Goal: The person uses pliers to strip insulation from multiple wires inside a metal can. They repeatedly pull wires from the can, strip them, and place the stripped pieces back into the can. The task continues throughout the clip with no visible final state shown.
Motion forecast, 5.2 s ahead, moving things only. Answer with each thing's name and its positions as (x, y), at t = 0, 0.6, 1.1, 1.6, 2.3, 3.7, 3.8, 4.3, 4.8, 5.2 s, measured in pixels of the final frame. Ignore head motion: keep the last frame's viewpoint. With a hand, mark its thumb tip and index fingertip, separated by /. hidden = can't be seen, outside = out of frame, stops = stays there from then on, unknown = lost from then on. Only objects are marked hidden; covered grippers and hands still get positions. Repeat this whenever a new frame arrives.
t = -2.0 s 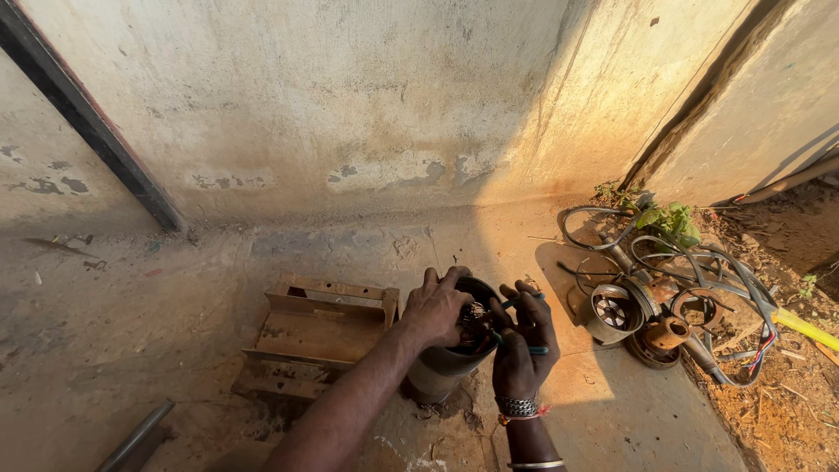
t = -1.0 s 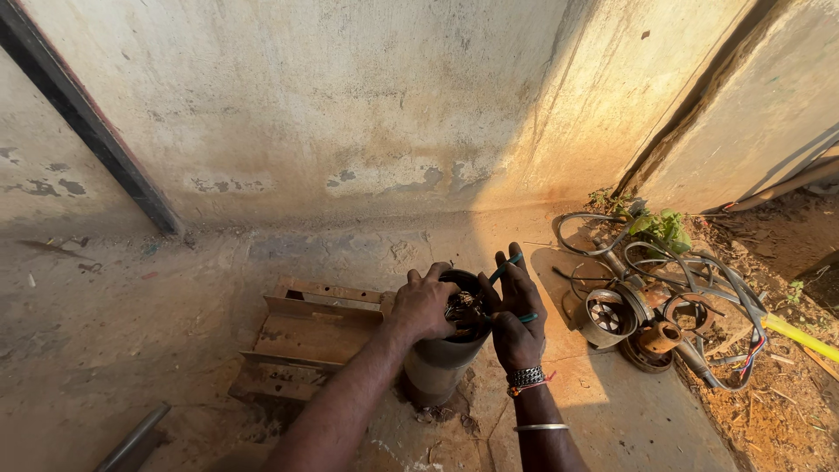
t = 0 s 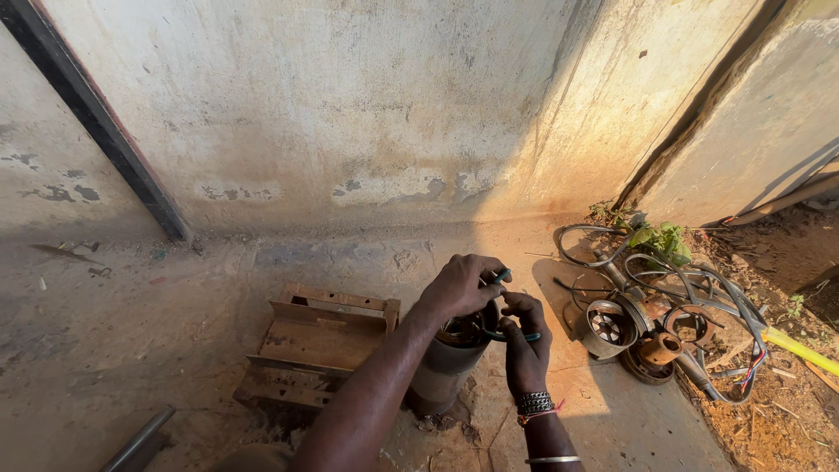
teal-handled cutting pliers: (490, 315) (482, 295) (499, 290) (504, 309) (536, 319) (545, 327) (530, 317) (528, 324) (531, 313) (524, 313)
left hand: (500, 287)/(502, 274) (485, 267)/(483, 264) (521, 297)/(507, 283) (449, 337)/(448, 325) (441, 296)/(432, 288) (454, 338)/(468, 273) (461, 338)/(468, 271) (455, 328)/(470, 274) (466, 335)/(468, 275) (466, 335)/(475, 275)
right hand: (509, 317)/(508, 295) (489, 292)/(508, 257) (493, 284)/(492, 280) (487, 310)/(498, 291) (475, 308)/(492, 290) (564, 306)/(570, 307) (549, 312)/(558, 286) (544, 318)/(551, 280) (547, 308)/(554, 269) (544, 311)/(554, 270)

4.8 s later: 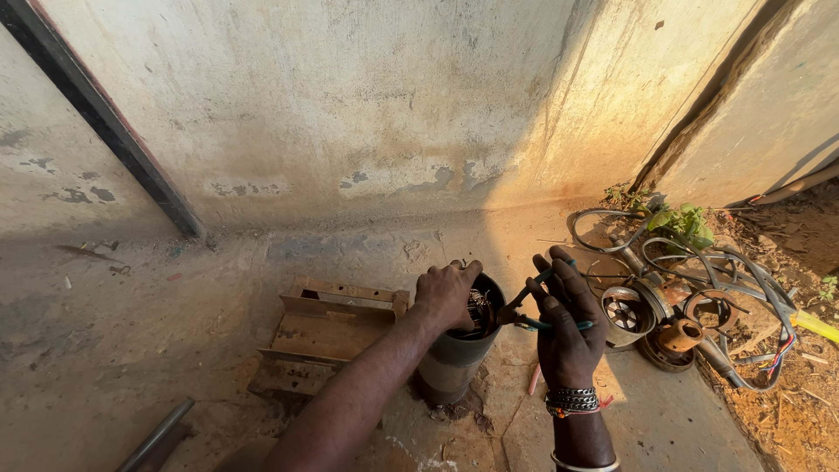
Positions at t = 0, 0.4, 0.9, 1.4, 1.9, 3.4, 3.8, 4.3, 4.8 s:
teal-handled cutting pliers: (532, 305) (525, 306) (518, 309) (493, 299) (487, 302) (541, 308) (538, 332) (557, 309) (530, 305)
left hand: (469, 327)/(471, 266) (469, 327)/(478, 266) (538, 283)/(532, 267) (499, 261)/(491, 253) (500, 271)/(491, 266) (459, 327)/(457, 314) (451, 297)/(456, 257) (445, 290)/(451, 264) (466, 328)/(484, 259)
right hand: (548, 300)/(556, 259) (545, 303)/(556, 261) (540, 294)/(540, 301) (495, 321)/(503, 329) (487, 314)/(495, 325) (514, 296)/(524, 290) (458, 316)/(486, 267) (495, 303)/(502, 285) (516, 287)/(530, 273)

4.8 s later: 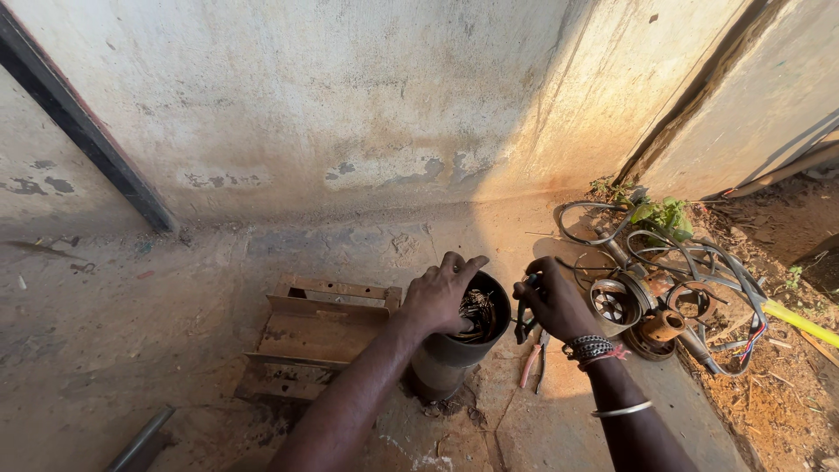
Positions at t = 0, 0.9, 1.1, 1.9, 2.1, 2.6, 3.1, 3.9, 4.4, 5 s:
teal-handled cutting pliers: (530, 304) (505, 296) (501, 295) (490, 305) (490, 303) (475, 279) (544, 280) (496, 298) (536, 324) (493, 291)
left hand: (464, 328)/(481, 257) (480, 292)/(485, 259) (501, 286)/(494, 263) (491, 283)/(488, 267) (494, 286)/(490, 269) (456, 314)/(441, 259) (459, 333)/(451, 260) (453, 318)/(464, 255) (444, 297)/(438, 270) (462, 338)/(480, 260)
right hand: (516, 287)/(529, 272) (515, 319)/(517, 260) (506, 320)/(506, 271) (495, 330)/(494, 293) (490, 324)/(517, 266) (475, 280)/(470, 251) (569, 248)/(560, 263) (480, 297)/(489, 274) (474, 309)/(491, 266) (481, 302)/(484, 275)

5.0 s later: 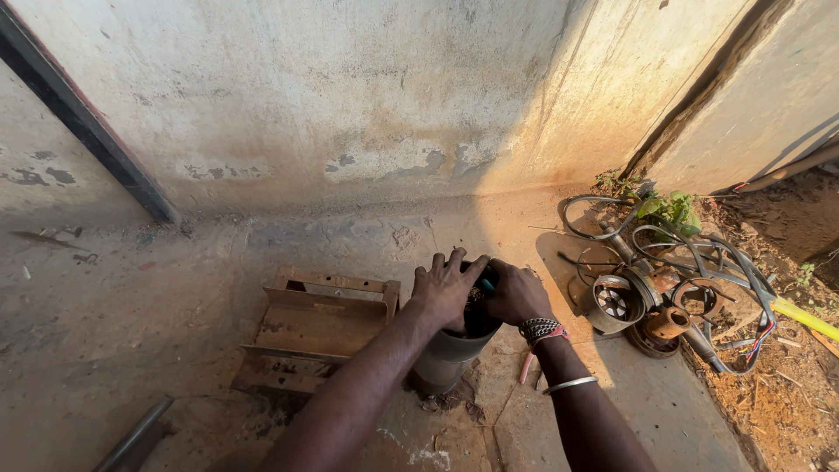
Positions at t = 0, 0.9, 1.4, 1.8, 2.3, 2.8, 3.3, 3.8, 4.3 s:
teal-handled cutting pliers: (493, 288) (500, 286) (495, 280) (495, 279) (546, 349) (502, 345) (498, 303) (486, 308) (485, 301)
left hand: (461, 336)/(480, 257) (467, 331)/(487, 257) (459, 325)/(487, 258) (454, 328)/(481, 261) (488, 320)/(495, 274) (488, 326)/(494, 295) (500, 258)/(494, 241) (498, 271)/(496, 255) (495, 271)/(490, 249)
right hand: (481, 300)/(484, 272) (484, 302)/(493, 268) (471, 303)/(488, 269) (472, 304)/(492, 276) (538, 316)/(541, 310) (511, 371)/(514, 353) (526, 357)/(533, 348) (507, 352)/(514, 342) (506, 342)/(511, 337)

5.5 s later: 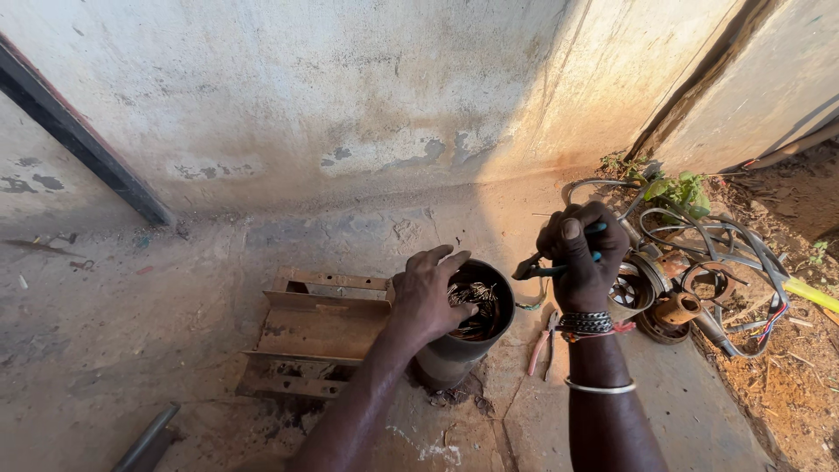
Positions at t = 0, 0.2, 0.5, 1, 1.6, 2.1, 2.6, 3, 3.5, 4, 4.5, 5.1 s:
teal-handled cutting pliers: (553, 260) (538, 296) (523, 309) (545, 321) (544, 300) (577, 329) (591, 317) (530, 302) (503, 295) (485, 297) (483, 303) (477, 267)
left hand: (474, 310)/(465, 256) (459, 323)/(483, 251) (456, 324)/(482, 251) (450, 310)/(450, 260) (459, 330)/(455, 254) (461, 324)/(479, 253) (466, 324)/(477, 251) (524, 302)/(533, 272) (509, 272)/(506, 264) (493, 259)/(488, 257) (492, 270)/(485, 264) (504, 317)/(471, 236)
right hand: (560, 227)/(562, 241) (506, 289)/(512, 261) (499, 305)/(500, 271) (487, 291)/(493, 254) (484, 286)/(498, 264) (562, 302)/(570, 283) (601, 289)/(613, 285) (528, 288)/(541, 265) (515, 304)/(531, 281) (513, 326)/(516, 320) (509, 337)/(513, 329) (460, 299)/(488, 237)

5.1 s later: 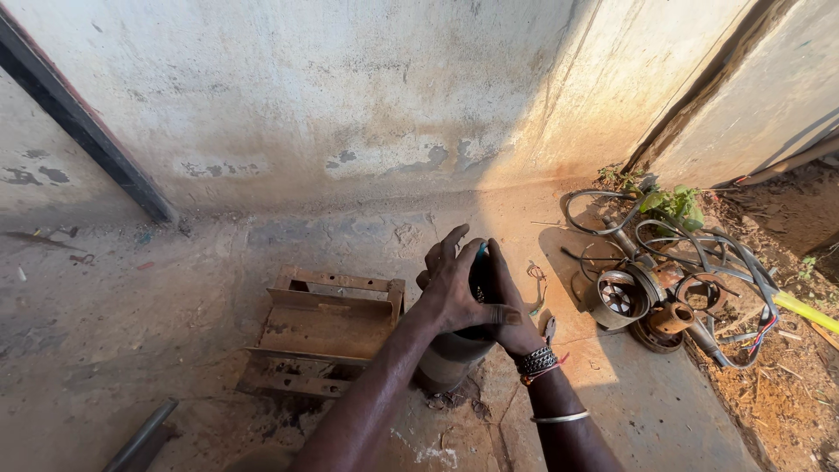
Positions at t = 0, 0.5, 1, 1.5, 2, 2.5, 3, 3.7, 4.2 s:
teal-handled cutting pliers: (482, 273) (505, 282) (528, 296) (516, 307) (535, 316) (554, 325) (550, 306) (588, 302) (577, 333)
left hand: (509, 322)/(477, 243) (519, 295)/(496, 268) (460, 331)/(483, 253) (456, 331)/(491, 259) (451, 330)/(478, 255) (450, 306)/(442, 269) (456, 307)/(450, 261) (464, 335)/(489, 264) (467, 325)/(483, 260)
right hand: (466, 304)/(495, 243) (487, 271)/(501, 267) (500, 289)/(510, 257) (486, 299)/(498, 265) (487, 301)/(498, 266) (481, 310)/(489, 250) (481, 278)/(492, 269) (509, 288)/(511, 271) (592, 313)/(609, 315)

